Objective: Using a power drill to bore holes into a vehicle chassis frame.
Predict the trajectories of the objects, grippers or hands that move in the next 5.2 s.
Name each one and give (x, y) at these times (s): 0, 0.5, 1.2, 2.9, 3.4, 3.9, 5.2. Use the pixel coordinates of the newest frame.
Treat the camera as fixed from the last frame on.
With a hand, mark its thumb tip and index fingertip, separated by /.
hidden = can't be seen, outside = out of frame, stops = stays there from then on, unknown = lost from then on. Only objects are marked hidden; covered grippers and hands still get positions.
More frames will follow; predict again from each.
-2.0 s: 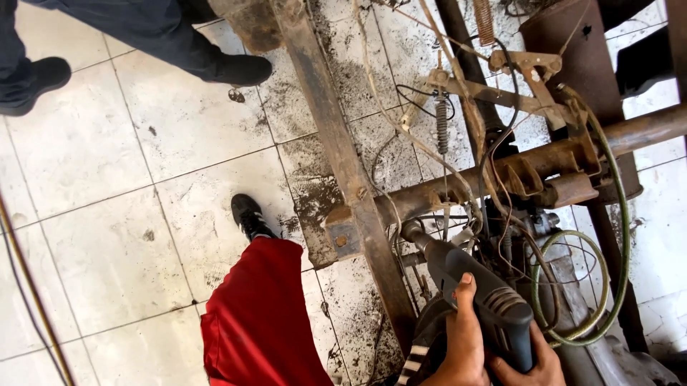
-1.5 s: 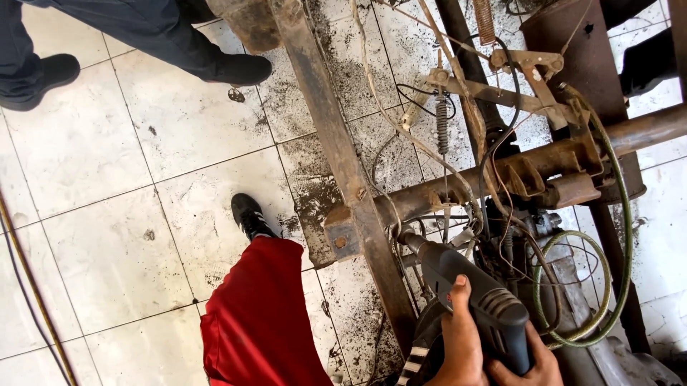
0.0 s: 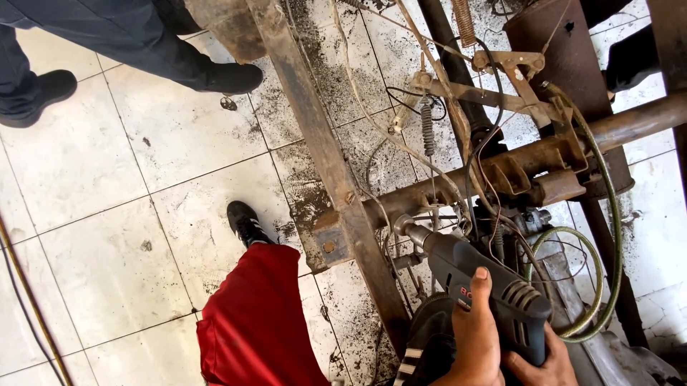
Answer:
dark gray Bosch power drill: (488, 279) (483, 276) (470, 270) (544, 275) outside outside outside
left hand: (479, 273)/(491, 280) (474, 274)/(491, 281) (453, 261)/(486, 270) (551, 329)/(522, 305) unknown
right hand: (509, 351)/(517, 317) (506, 356)/(511, 318) (494, 343)/(507, 293) (559, 348)/(560, 314) outside outside outside

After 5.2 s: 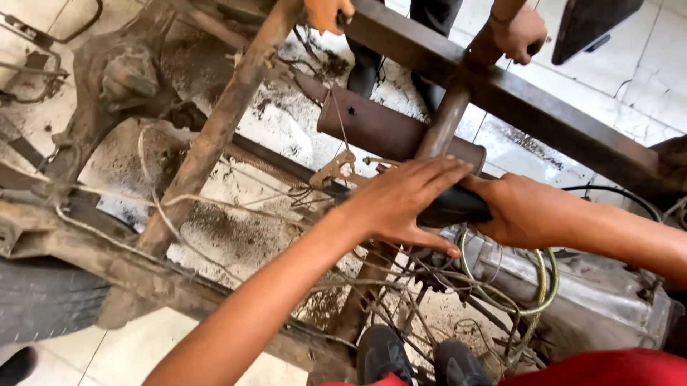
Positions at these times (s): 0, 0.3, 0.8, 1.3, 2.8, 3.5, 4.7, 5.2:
dark gray Bosch power drill: (451, 206) (446, 201) (454, 186) (469, 185) (476, 205) (463, 194) (467, 203) (466, 201)
left hand: (449, 257)/(470, 160) (449, 249)/(453, 145) (381, 262)/(346, 234) (375, 270)/(355, 253) (482, 212)/(470, 170) (464, 184)/(453, 175) stops
right hand: (472, 226)/(458, 188) (466, 226)/(446, 172) (484, 217)/(468, 160) (500, 226)/(490, 159) (487, 239)/(476, 171) (484, 229)/(464, 169) (469, 239)/(464, 177) (467, 239)/(463, 179)

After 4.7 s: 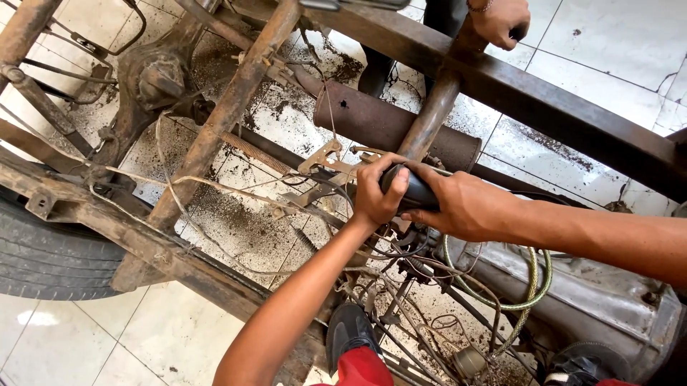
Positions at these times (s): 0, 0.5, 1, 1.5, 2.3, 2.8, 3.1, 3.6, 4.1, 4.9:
dark gray Bosch power drill: (410, 188) (411, 186) (403, 183) (405, 180) (428, 177) (429, 175) (429, 180) (425, 183) (419, 187) (441, 139)
left hand: (405, 173)/(407, 167) (404, 173)/(406, 168) (397, 171)/(400, 169) (398, 166)/(401, 165) (422, 161)/(428, 158) (425, 161)/(427, 158) (424, 165)/(424, 163) (421, 169)/(420, 167) (392, 160)/(400, 154) (292, 277)/(275, 274)
right hand: (406, 220)/(409, 163) (404, 219)/(408, 166) (396, 215)/(402, 164) (396, 210)/(402, 160) (417, 207)/(425, 153) (419, 206)/(425, 152) (415, 208)/(421, 157) (417, 209)/(418, 162) (425, 211)/(419, 163) (460, 183)/(480, 107)

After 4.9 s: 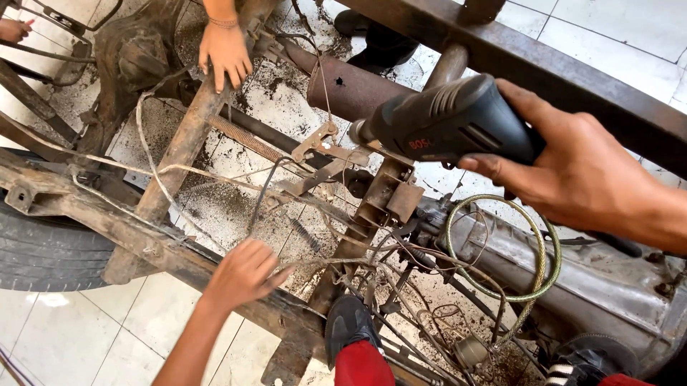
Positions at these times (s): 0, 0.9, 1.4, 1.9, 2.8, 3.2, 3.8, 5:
dark gray Bosch power drill: (445, 121) (398, 194) (394, 187) (391, 188) (374, 218) (392, 195) (407, 219) (389, 240)
loose black cable: (261, 197) (254, 245) (264, 239) (259, 223) (234, 242) (211, 229) (235, 217) (235, 217)
left hand: (289, 264)/(271, 261) (219, 179)/(175, 156) (256, 192)/(236, 176) (350, 253)/(345, 230) (297, 344)/(308, 335) (262, 303)/(261, 298) (322, 316)/(322, 312) (360, 230)/(416, 233)
right hand: (465, 170)/(490, 84) (410, 231)/(426, 159) (409, 228)/(424, 157) (405, 228)/(420, 158) (399, 263)/(403, 195) (418, 239)/(432, 172) (433, 260)/(442, 192) (411, 290)/(419, 222)

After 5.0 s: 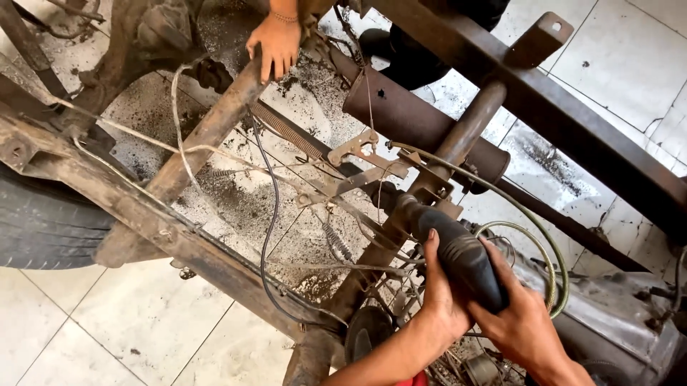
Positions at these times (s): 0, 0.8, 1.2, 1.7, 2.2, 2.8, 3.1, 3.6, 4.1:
dark gray Bosch power drill: (453, 249) (449, 233) (447, 233) (445, 235) (450, 236) (455, 229) (456, 230) (450, 218) (480, 223)
left hand: (425, 234)/(480, 245) (421, 226)/(464, 232) (419, 223)/(462, 232) (418, 227)/(457, 237) (421, 230)/(463, 239) (426, 222)/(471, 231) (428, 221)/(475, 228) (424, 210)/(470, 219) (452, 210)/(497, 224)
right hand: (473, 301)/(487, 235) (463, 281)/(478, 218) (459, 278)/(479, 221) (459, 281)/(479, 223) (462, 282)/(480, 224) (466, 277)/(489, 220) (469, 279)/(491, 222) (464, 270)/(489, 213) (488, 275)/(521, 221)

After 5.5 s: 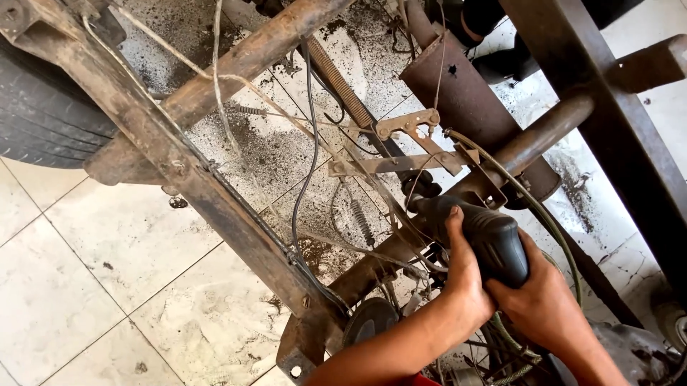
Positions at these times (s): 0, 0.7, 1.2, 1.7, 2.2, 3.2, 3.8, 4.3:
dark gray Bosch power drill: (481, 234) (480, 237) (479, 242) (479, 251) (525, 251) (601, 253) (472, 244) (479, 249)
thin brown wire: hidden hidden hidden hidden (462, 236) (304, 261) (360, 235) (360, 235)
left hand: (449, 215)/(501, 230) (446, 217)/(498, 230) (446, 222)/(499, 238) (450, 238)/(494, 260) (447, 226)/(437, 239) (235, 213)/(233, 209) (459, 262)/(469, 289) (446, 244)/(502, 266)
right hand: (487, 282)/(512, 230) (490, 283)/(515, 225) (487, 289)/(517, 232) (485, 303)/(515, 248) (535, 320)/(568, 281) (594, 320)/(630, 283) (486, 309)/(513, 249) (489, 303)/(514, 248)

